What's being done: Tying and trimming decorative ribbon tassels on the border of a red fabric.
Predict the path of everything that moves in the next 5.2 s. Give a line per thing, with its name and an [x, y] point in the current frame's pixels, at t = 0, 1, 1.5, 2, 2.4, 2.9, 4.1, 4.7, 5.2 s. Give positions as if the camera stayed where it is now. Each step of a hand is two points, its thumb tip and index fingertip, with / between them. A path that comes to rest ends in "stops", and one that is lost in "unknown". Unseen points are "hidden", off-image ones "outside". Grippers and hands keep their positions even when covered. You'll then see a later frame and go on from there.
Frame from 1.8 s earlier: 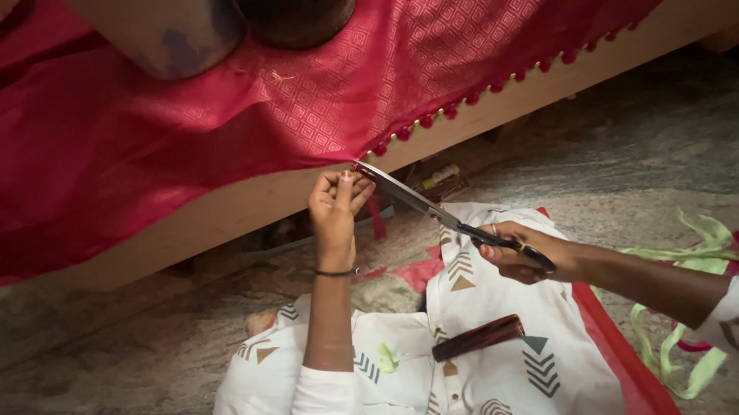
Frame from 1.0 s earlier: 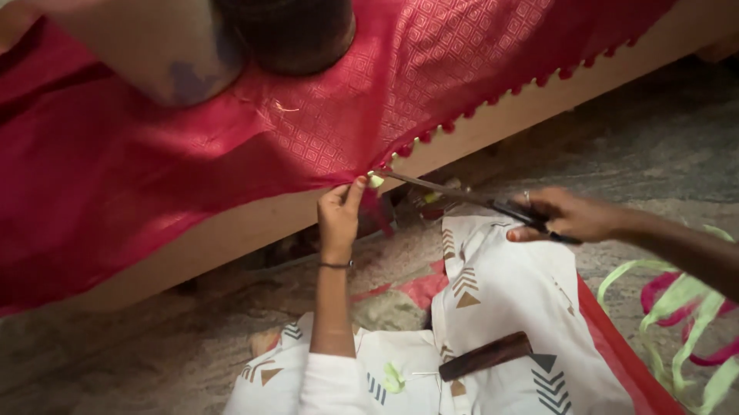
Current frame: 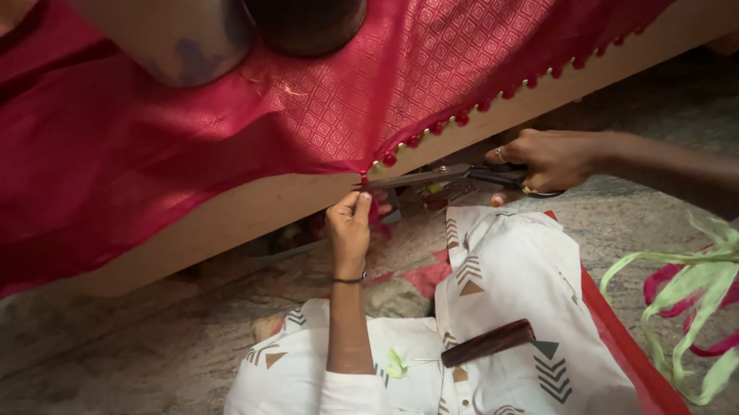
black-handled scissors: [468, 173] [516, 413] [488, 399] stops
pink silk ribbon: [378, 221] [382, 245] [373, 260] [479, 264] [479, 264] [466, 257] [348, 331] stops
left hand: [365, 193]/[378, 197] [363, 205]/[378, 204] [288, 225]/[299, 218] [320, 218]/[324, 213] [333, 196]/[337, 192] [309, 163]/[360, 158] [361, 172]/[364, 171] [350, 171]/[354, 159] [356, 158]/[365, 156]
right hand: [491, 209]/[497, 180] [550, 389]/[534, 377] [448, 287]/[446, 296] [554, 300]/[550, 282] [545, 310]/[537, 313] [476, 321]/[469, 316] [393, 171]/[393, 162] [401, 162]/[400, 149] [400, 147]/[402, 130]

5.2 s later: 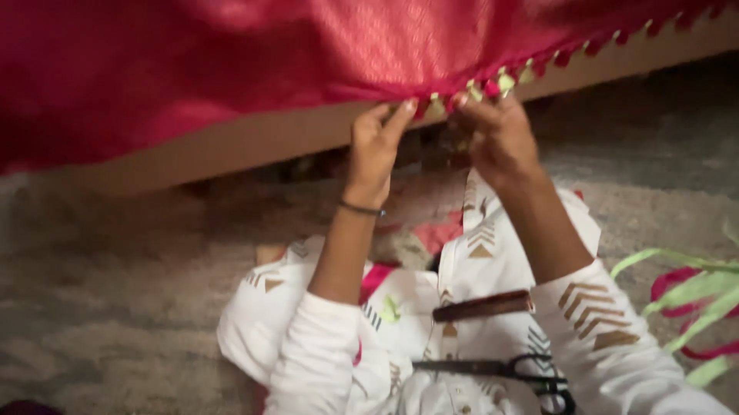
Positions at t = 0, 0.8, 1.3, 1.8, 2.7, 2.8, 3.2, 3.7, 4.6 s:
light green silk ribbon: [670, 255] [670, 255] [670, 255] [670, 255] [670, 255] [670, 255] outside outside [737, 243]
left hand: [410, 103]/[420, 103] [445, 96]/[448, 96] [364, 120]/[363, 110] [304, 200]/[307, 193] [381, 215]/[383, 210] [379, 217]/[382, 211] [389, 234]/[391, 229] [604, 278]/[601, 219] [513, 234]/[517, 247]
right hand: [461, 98]/[466, 80] [460, 97]/[471, 78] [428, 290]/[420, 285] [355, 349]/[354, 347] [627, 254]/[638, 256] [618, 255]/[636, 263] [618, 255]/[622, 258] [604, 262]/[609, 268] [708, 213]/[702, 215]

